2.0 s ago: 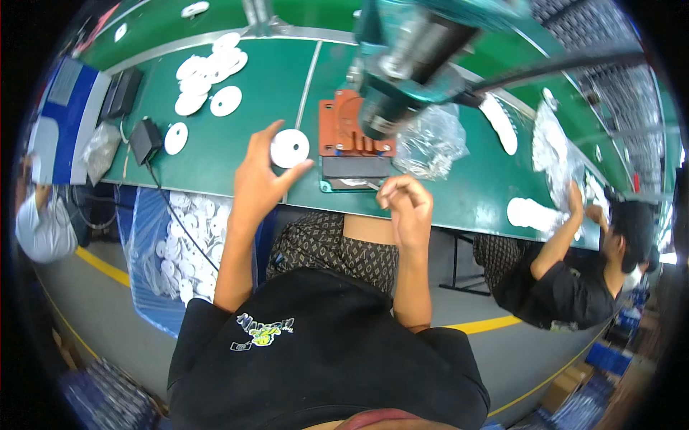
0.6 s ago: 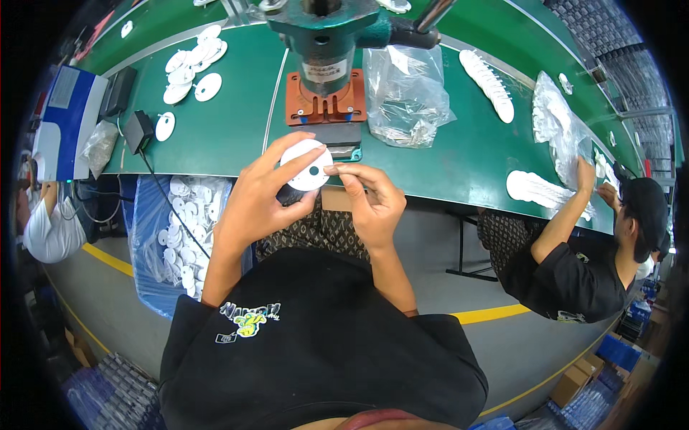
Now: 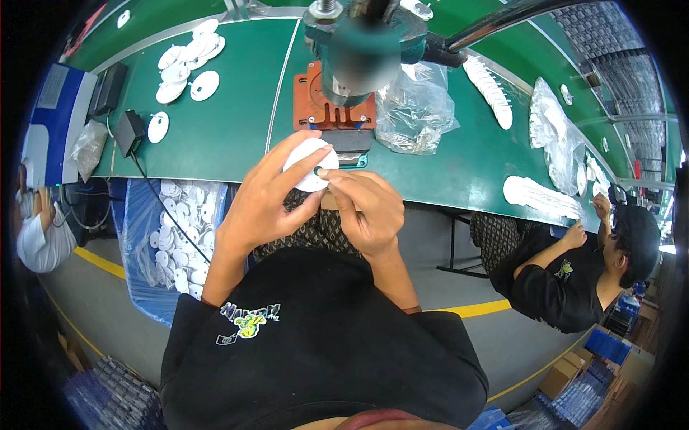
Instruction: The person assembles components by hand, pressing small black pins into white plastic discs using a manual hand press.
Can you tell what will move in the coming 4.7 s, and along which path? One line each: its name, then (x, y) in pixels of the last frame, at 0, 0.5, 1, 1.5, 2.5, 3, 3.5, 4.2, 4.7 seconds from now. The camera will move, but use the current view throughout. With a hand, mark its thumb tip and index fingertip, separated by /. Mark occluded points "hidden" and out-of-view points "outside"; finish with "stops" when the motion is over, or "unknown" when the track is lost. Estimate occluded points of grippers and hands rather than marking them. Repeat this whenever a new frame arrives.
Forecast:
white plastic disc: (311, 164) (324, 164) (323, 88) (345, 101) (328, 190) (495, 140) (497, 118) (504, 121) (504, 121)
white plastic disc: (205, 85) (205, 85) (205, 85) (205, 85) (205, 85) (205, 85) (206, 78) (215, 98) (254, 111)
press lever with red knob: (506, 18) (506, 18) (506, 18) (521, 10) outside stops
left hand: (310, 193)/(328, 149) (320, 187)/(337, 137) (329, 152)/(323, 107) (348, 126)/(338, 82) (315, 186)/(329, 177) (251, 120)/(243, 100) (219, 89)/(208, 71) (219, 91)/(214, 80) (232, 104)/(223, 82)
right hand: (330, 183)/(332, 174) (338, 180)/(336, 157) (334, 141)/(342, 112) unknown

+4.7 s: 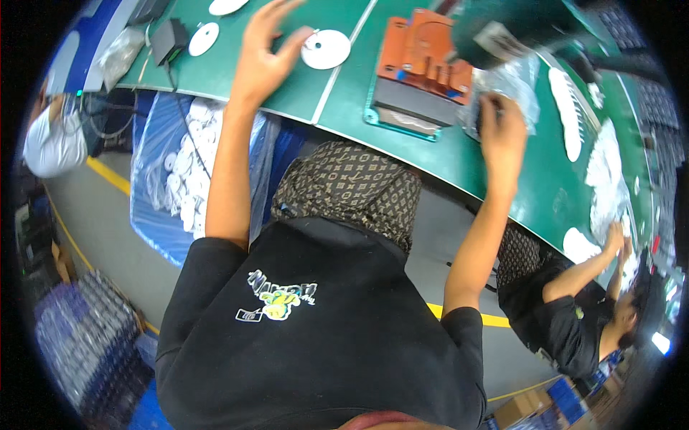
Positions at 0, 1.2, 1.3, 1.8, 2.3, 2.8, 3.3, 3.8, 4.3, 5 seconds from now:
white plastic disc: (325, 48) (341, 126) (359, 137) (376, 142) (415, 106) (432, 75) (446, 49) (459, 54) (415, 129) (565, 156)
white plastic disc: (203, 39) (203, 39) (203, 39) (203, 39) (203, 39) (203, 39) (203, 39) (203, 39) (203, 39) (228, 45)
small metal pin: hidden (404, 150) (385, 148) hidden hidden hidden hidden hidden hidden hidden
left hand: (302, 33)/(297, 7) (336, 155)/(342, 113) (354, 169)/(358, 127) (374, 173)/(381, 139) (412, 140)/(421, 104) (436, 100)/(429, 54) (454, 85)/(458, 30) (440, 76)/(458, 24) (408, 130)/(414, 113) (232, 53)/(230, 40)
right hand: (487, 99)/(489, 98) (410, 154)/(411, 139) (395, 158)/(404, 144) (387, 171)/(401, 163) (407, 169)/(441, 143) (387, 137)/(463, 105) unknown

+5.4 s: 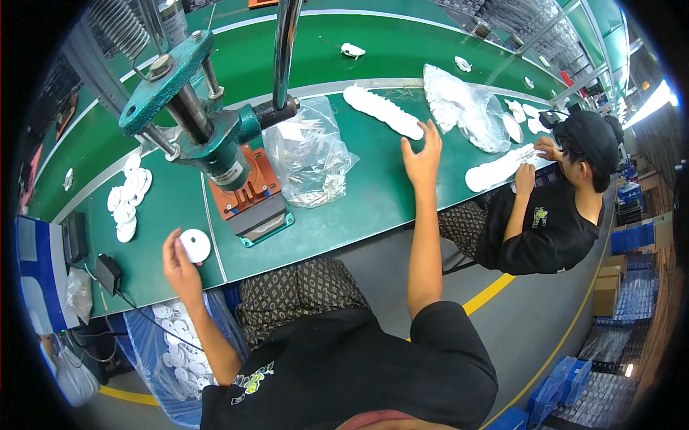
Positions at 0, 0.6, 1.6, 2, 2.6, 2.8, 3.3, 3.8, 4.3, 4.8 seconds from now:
white plastic disc: (194, 246) (204, 245) (236, 260) (238, 260) (226, 255) (215, 248) (207, 245) (243, 202) (240, 178) (244, 178)
press lever with red knob: (285, 48) (285, 48) (285, 48) (285, 48) (285, 48) (285, 48) (285, 48) (285, 48) (285, 48) (321, 185)
left hand: (175, 242)/(177, 231) (199, 239)/(183, 228) (251, 271)/(235, 244) (252, 272)/(237, 242) (245, 271)/(233, 243) (243, 264)/(226, 239) (222, 253)/(211, 235) (255, 224)/(245, 203) (256, 190)/(242, 164) (243, 197)/(235, 169)
right hand: (402, 141)/(419, 122) (293, 179)/(298, 171) (267, 254)/(263, 247) (263, 251)/(260, 244) (252, 275)/(246, 258) (268, 261)/(260, 248) (267, 260)/(261, 253) (269, 264)/(263, 257) outside (415, 293)/(376, 294)

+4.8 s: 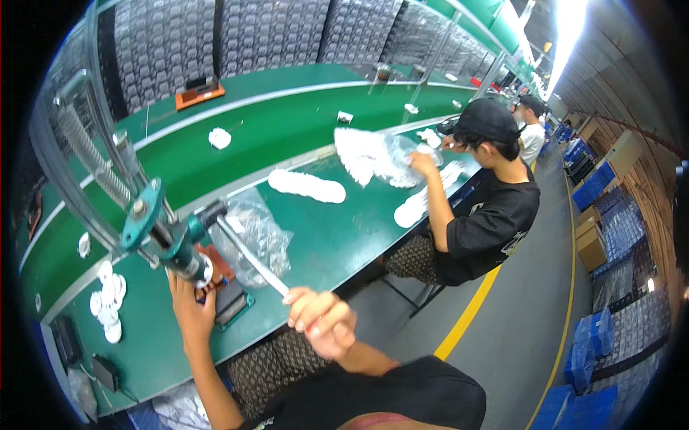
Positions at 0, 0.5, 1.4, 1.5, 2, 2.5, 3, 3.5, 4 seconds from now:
white plastic disc: (202, 270) (206, 293) (345, 191) (343, 194) (333, 193) stops
white plastic disc: (113, 332) (113, 332) (113, 332) (113, 332) (118, 330) (136, 329) (225, 338) (259, 310) (257, 312)
white plastic disc: hidden hidden hidden hidden (123, 319) (149, 326) stops
press lever with red knob: (253, 258) (200, 157) stops
small metal pin: hidden hidden hidden hidden hidden hidden (278, 277) (269, 309) hidden
left hand: (207, 288)/(193, 264) (215, 304)/(196, 286) (129, 330)/(111, 321) (125, 330)/(108, 321) (118, 330)/(112, 329) (135, 330)/(126, 330) (238, 350)/(227, 335) (275, 329)/(253, 298) (275, 326)/(248, 296)
right hand: (348, 320)/(317, 330) (231, 310)/(232, 284) (347, 201)/(350, 184) (345, 203)/(347, 186) (336, 203)/(339, 187) (252, 263)/(255, 257) (283, 279)/(274, 268) (276, 307)/(275, 299) (270, 316)/(269, 310)

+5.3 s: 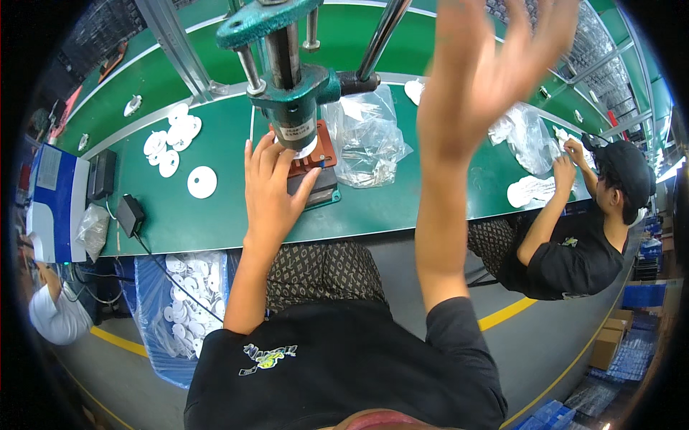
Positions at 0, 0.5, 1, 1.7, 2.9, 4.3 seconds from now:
white plastic disc: (301, 145) (297, 146) (302, 215) (468, 139) (463, 141) (463, 141)
white plastic disc: (201, 182) (201, 182) (201, 182) (206, 185) (262, 209) (304, 215)
press lever with red knob: (383, 38) (393, 160) (383, 30) stops
left hand: (306, 170)/(289, 144) (307, 168)/(293, 126) (293, 223)/(303, 212) (208, 197)/(193, 181) (268, 229)/(266, 207) (309, 240)/(308, 216)
right hand: (398, 52)/(439, 25) (479, 290)/(421, 279) (313, 234)/(324, 210) (457, 147)/(467, 140) (380, 172)/(379, 159) (313, 250)/(311, 232)

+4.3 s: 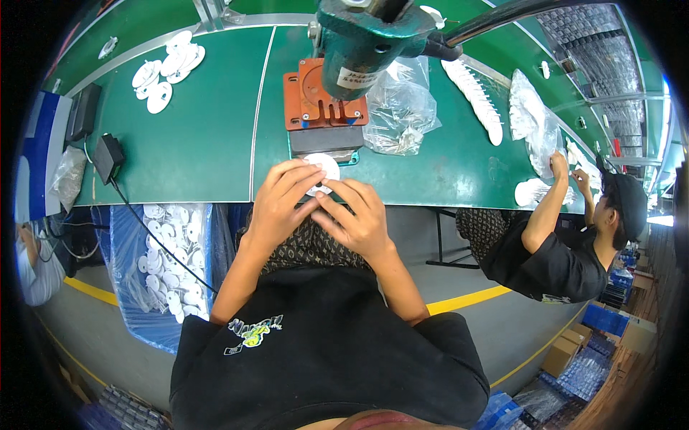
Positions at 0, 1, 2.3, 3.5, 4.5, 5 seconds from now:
white plastic disc: (320, 173) (324, 89) (500, 147) (497, 133) stops
white plastic disc: (159, 98) (159, 98) (159, 98) (257, 158) (288, 184) (288, 185)
press lever with red knob: (506, 15) (535, 29) (508, 15) stops
left hand: (315, 199)/(322, 174) (330, 120)/(322, 92) (164, 111)/(155, 96) (245, 132)/(242, 131) (294, 202)/(291, 160) (297, 204)/(294, 162)

